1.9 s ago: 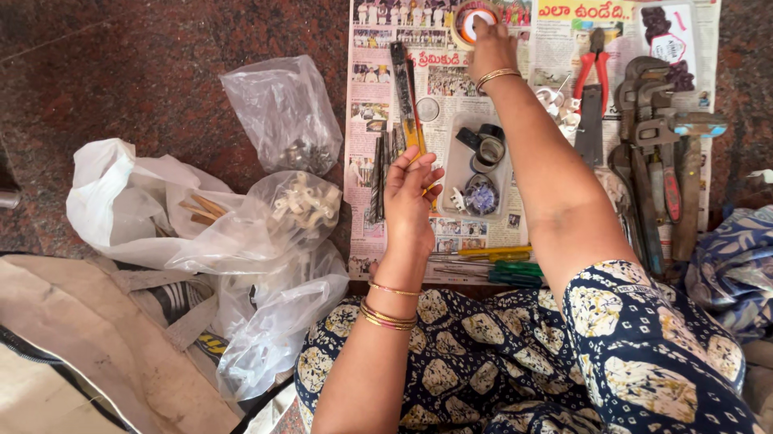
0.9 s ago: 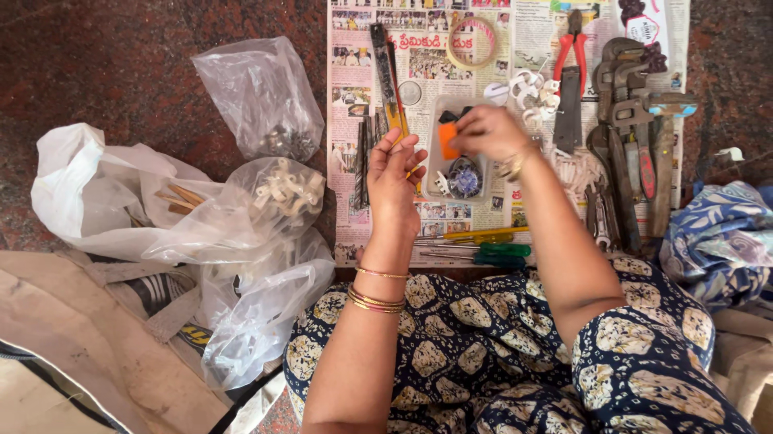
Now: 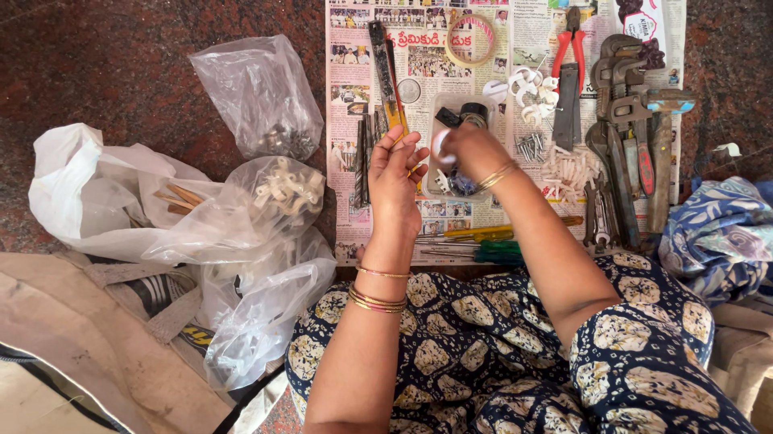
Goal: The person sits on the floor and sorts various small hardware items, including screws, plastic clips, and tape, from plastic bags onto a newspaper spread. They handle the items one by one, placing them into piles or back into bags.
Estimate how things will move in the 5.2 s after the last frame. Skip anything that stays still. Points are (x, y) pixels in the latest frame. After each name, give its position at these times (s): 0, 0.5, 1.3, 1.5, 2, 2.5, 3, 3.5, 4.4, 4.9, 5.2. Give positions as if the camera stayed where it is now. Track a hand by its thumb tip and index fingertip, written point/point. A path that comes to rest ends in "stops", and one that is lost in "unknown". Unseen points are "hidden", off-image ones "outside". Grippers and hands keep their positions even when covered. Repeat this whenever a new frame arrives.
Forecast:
large tan tape ring: (470, 41) (469, 42) (464, 132) (461, 142) stops
white printed date box lid: (640, 28) (640, 28) (640, 28) (640, 28) (640, 28) (640, 28) (640, 28) (640, 28) (640, 28) outside (518, 101)
right hand: (459, 154)/(445, 153) (484, 56)/(480, 35) (481, 161)/(463, 156) (462, 168)/(462, 161) (437, 144)/(446, 109) (491, 133)/(514, 111) (481, 154)/(485, 150) (570, 105)/(563, 105) (638, 58)/(700, 51) (747, 8)/(756, 13) (537, 148)/(541, 149)

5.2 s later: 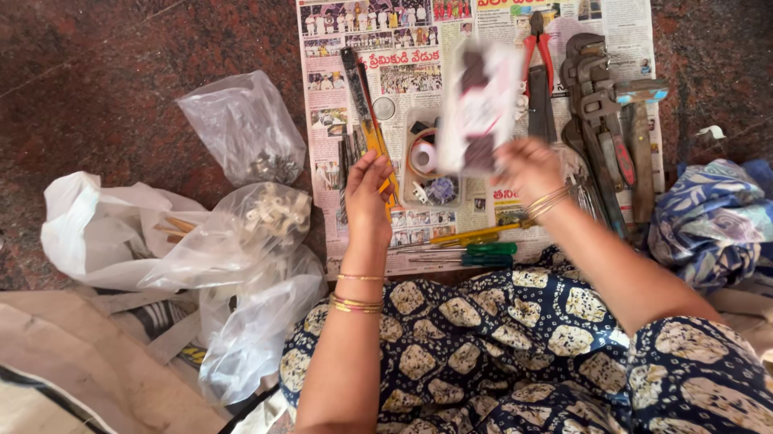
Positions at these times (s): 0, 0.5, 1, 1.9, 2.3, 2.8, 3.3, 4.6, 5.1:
clear plastic box: (432, 165) (432, 165) (429, 165) (431, 166) (429, 164) (430, 163) (436, 167) (437, 165) (418, 32)
white printed date box lid: (477, 108) (432, 164) (429, 161) (431, 163) (429, 160) (430, 159) (435, 164) (436, 164) (416, 25)
left hand: (378, 162)/(375, 153) (385, 171)/(382, 155) (406, 191)/(401, 181) (397, 193)/(392, 187) (397, 190)/(392, 185) (398, 189)/(390, 176) (397, 184)/(402, 154) (412, 184)/(395, 146) (361, 129)/(346, 119)
right hand: (500, 150)/(503, 150) (450, 187)/(471, 163) (444, 185)/(469, 150) (449, 188)/(460, 192) (406, 109)/(412, 99) (418, 97)/(427, 76) (453, 163)/(457, 162) (452, 193)/(449, 199) (410, 55)/(409, 73)

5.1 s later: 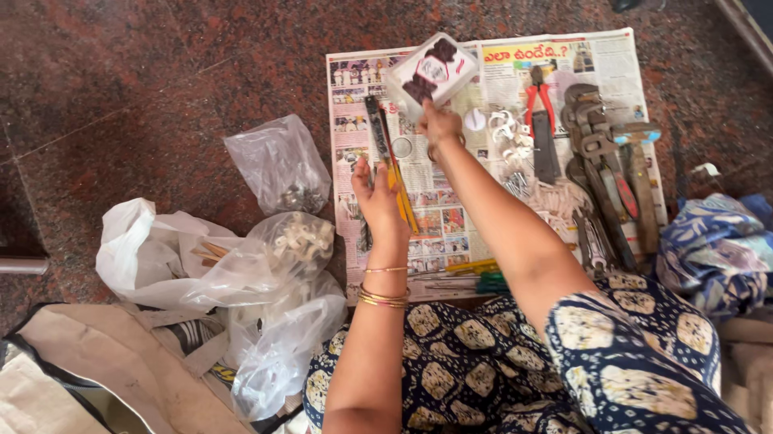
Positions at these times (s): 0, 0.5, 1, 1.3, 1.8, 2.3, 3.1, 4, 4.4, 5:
clear plastic box: (432, 77) (417, 71) stops
white printed date box lid: (431, 71) (412, 71) stops
bunch of green-handled screwdrivers: (483, 283) (483, 283) (483, 283) (474, 285) (468, 255) (477, 253) (473, 259) (473, 261) (482, 271) (486, 269)
cream canvas bag with black zipper: (109, 383) (109, 383) (109, 383) (109, 383) (109, 383) (109, 383) (186, 389) (158, 416) stops
empty clear plastic bag: hidden hidden hidden hidden hidden outside hidden (94, 402) outside (490, 249)
left hand: (381, 165)/(365, 156) (370, 169)/(355, 160) (377, 179)/(359, 168) (391, 197)/(376, 183) (443, 390)/(443, 391) outside outside outside (106, 409)/(116, 373) (467, 249)/(450, 232)
right hand: (423, 96)/(421, 112) (429, 163)/(432, 168) (525, 275)/(526, 269) (484, 292)/(468, 256) (473, 269)/(486, 238) (482, 266)/(488, 231) (481, 267)/(485, 234) (487, 266)/(486, 261) (496, 274)/(497, 264) (495, 269)/(509, 232)

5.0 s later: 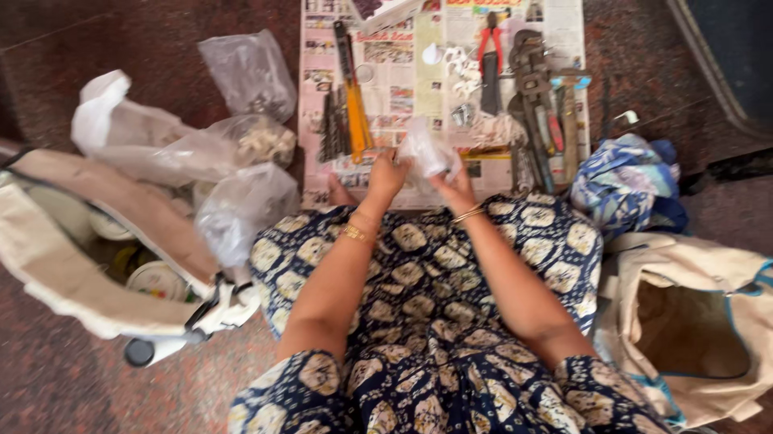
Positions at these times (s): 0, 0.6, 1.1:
empty clear plastic bag: (428, 154) (418, 138) (408, 139)
left hand: (410, 159)/(398, 145) (396, 140)/(399, 115) (367, 122)/(344, 89)
right hand: (431, 174)/(447, 146) (447, 151)/(444, 149) (445, 160)/(435, 163)

